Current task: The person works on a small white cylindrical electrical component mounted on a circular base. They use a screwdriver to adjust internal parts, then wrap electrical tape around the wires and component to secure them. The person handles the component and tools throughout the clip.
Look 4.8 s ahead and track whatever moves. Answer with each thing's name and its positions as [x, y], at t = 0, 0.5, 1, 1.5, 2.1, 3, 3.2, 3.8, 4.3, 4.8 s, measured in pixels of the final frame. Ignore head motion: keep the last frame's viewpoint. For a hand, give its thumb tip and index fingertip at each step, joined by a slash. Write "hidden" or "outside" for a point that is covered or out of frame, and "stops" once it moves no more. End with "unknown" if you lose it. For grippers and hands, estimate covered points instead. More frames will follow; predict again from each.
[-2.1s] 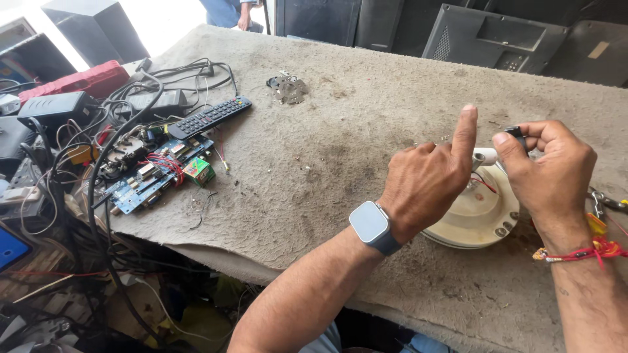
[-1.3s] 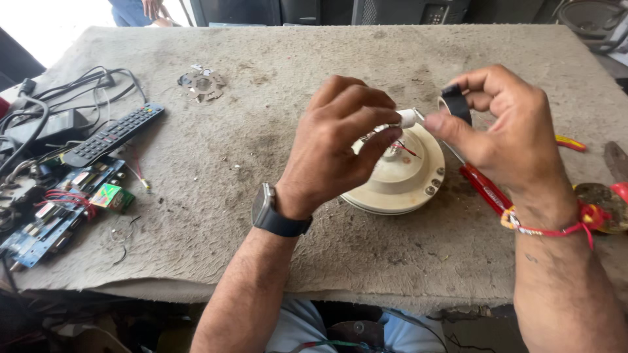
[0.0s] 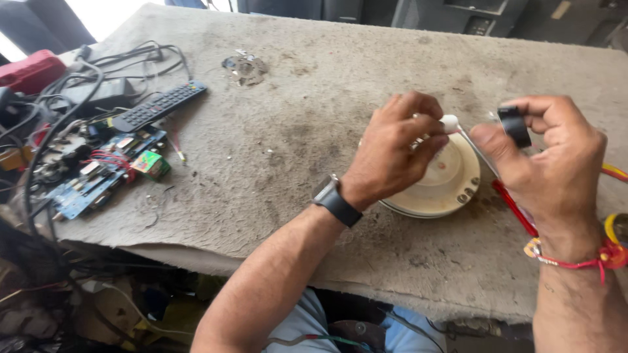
black electrical tape roll: [513, 126] [457, 146] [453, 143] [451, 150] [452, 151] [454, 152] [455, 154] [460, 124] [460, 132] [457, 146]
left hand: [443, 142]/[443, 135] [440, 143]/[439, 132] [438, 142]/[441, 134] [440, 144]/[444, 136] [452, 159]/[445, 141] [449, 136]/[443, 122] [440, 139]/[451, 137] [443, 148]/[452, 136] [439, 157]/[453, 154] [437, 139]/[446, 107]
right hand: [484, 132]/[505, 114] [459, 152]/[497, 103] [455, 151]/[460, 121] [452, 147]/[456, 134] [452, 150]/[458, 140] [456, 147]/[466, 146] [457, 143]/[458, 141] [454, 149]/[474, 129] [474, 158]/[478, 115] [450, 164]/[457, 146]

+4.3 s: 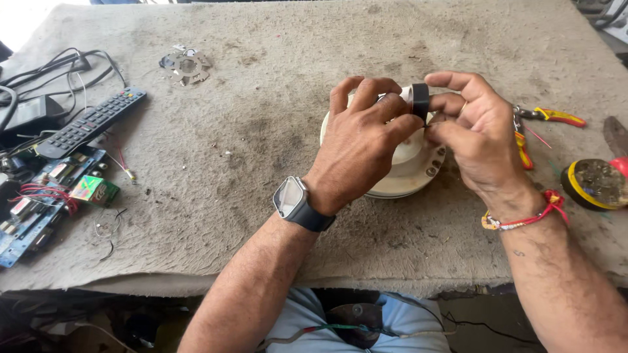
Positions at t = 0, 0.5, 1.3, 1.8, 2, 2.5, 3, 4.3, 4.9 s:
black electrical tape roll: [419, 101] [417, 116] hidden hidden hidden [410, 95] [413, 97] hidden [491, 92]
left hand: [402, 130]/[415, 125] [398, 112]/[401, 77] [408, 105]/[405, 101] [406, 107]/[404, 86] [406, 108]/[400, 94] [415, 122]/[402, 99] [409, 130]/[396, 116] [413, 136]/[393, 125] [396, 117]/[392, 112]
right hand: [436, 125]/[434, 81] [413, 136]/[418, 116] [402, 122]/[419, 103] [405, 108]/[408, 84] [408, 110]/[408, 91] [407, 112]/[427, 97] [408, 122]/[413, 114] unknown

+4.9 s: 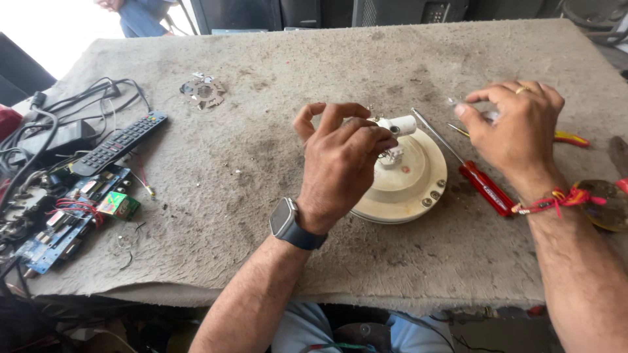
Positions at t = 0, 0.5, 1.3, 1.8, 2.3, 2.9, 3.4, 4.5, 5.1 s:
black electrical tape roll: [490, 115] [485, 127] hidden hidden hidden hidden hidden hidden [481, 128]
left hand: [392, 141]/[389, 136] [391, 141]/[397, 135] [408, 162]/[405, 155] [405, 155]/[396, 119] [379, 139]/[379, 124] [391, 143]/[389, 141] [394, 143]/[391, 141] [393, 147]/[393, 139] [370, 130]/[376, 122]
right hand: [465, 111]/[473, 108] [454, 129]/[464, 125] [416, 159]/[430, 151] [424, 145]/[439, 147] [458, 132]/[451, 134] [393, 136]/[401, 131] [405, 130]/[419, 137] [404, 131]/[412, 131] [439, 156]/[434, 117]

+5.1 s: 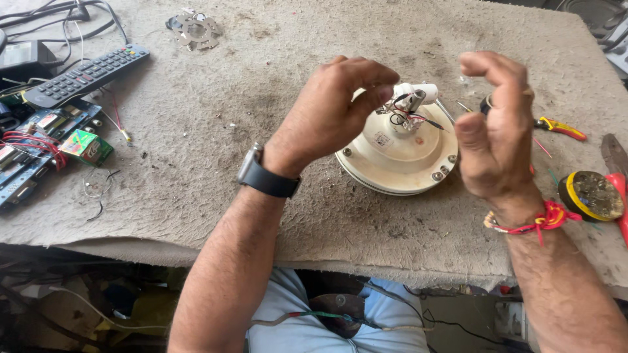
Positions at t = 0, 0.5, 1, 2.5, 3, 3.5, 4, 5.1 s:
black electrical tape roll: [488, 105] [488, 105] [488, 105] [506, 87] [568, 56] [470, 117] [457, 127] [518, 185]
white cylindrical capacitor: [417, 94] [417, 94] [419, 95] [389, 105] [407, 131] [419, 128] hidden hidden
left hand: [389, 92]/[395, 84] [388, 142]/[397, 74] [387, 141]/[394, 70] [340, 119]/[383, 74] [401, 142]/[422, 96] [437, 148]/[453, 94] [434, 128]/[431, 118] [491, 161]/[484, 155]
right hand: [470, 122]/[463, 84] [475, 98]/[450, 114] [462, 108]/[441, 85] [510, 99]/[509, 93] [538, 79]/[554, 70] [443, 151]/[459, 133] [434, 166]/[461, 128] [532, 171]/[513, 145]

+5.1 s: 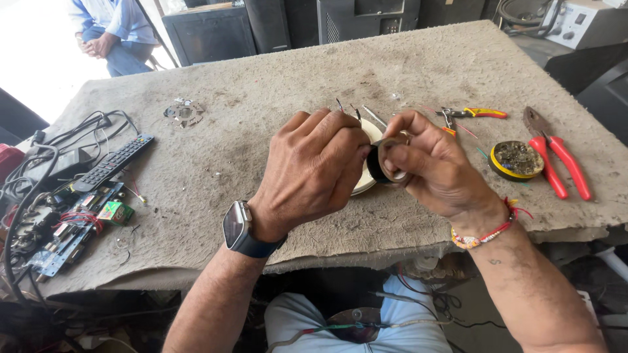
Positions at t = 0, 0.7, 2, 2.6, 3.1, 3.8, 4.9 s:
black electrical tape roll: [389, 161] [377, 218] [375, 144] [367, 149] [365, 150] [369, 137] [361, 149]
left hand: [363, 149]/[356, 147] [358, 211]/[349, 208] [348, 151]/[346, 136] [343, 138]/[353, 133] [341, 137]/[345, 127] [341, 130]/[340, 126] [326, 155]/[339, 144]
right hand: [399, 149]/[389, 135] [367, 241]/[355, 192] [365, 148]/[364, 139] [351, 143]/[348, 136] [348, 145]/[343, 137] [354, 144]/[360, 127] [350, 156]/[359, 137]

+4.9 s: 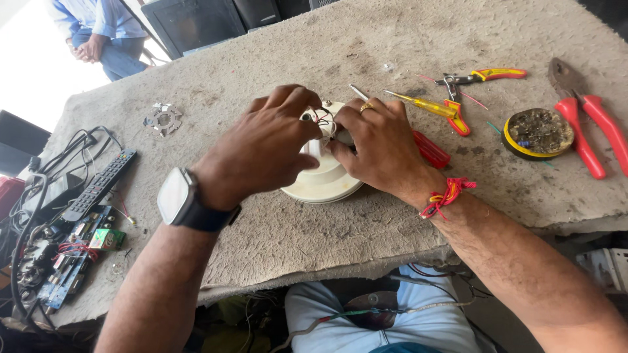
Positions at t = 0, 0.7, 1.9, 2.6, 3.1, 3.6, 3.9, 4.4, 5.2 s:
black electrical tape roll: [344, 138] [351, 142] [332, 169] [321, 175] [320, 147] [320, 87] [328, 91] [327, 102] [319, 107]
white cylindrical capacitor: [312, 148] [321, 147] [321, 141] [318, 142] [312, 140] [322, 137] [314, 139] [324, 144] hidden
left hand: [303, 153]/[316, 139] [322, 160]/[321, 135] [323, 150]/[321, 131] [314, 152]/[325, 127] [317, 151]/[322, 125] [322, 151]/[325, 131] [317, 153]/[317, 127] [306, 155]/[324, 131] [325, 158]/[328, 136]
right hand: [333, 149]/[340, 125] [335, 155]/[347, 125] [321, 182]/[330, 171] [324, 201]/[325, 186] [321, 172]/[320, 160] [317, 110]/[326, 98] [323, 114]/[333, 98] [335, 91]/[340, 71] [322, 95]/[305, 87]

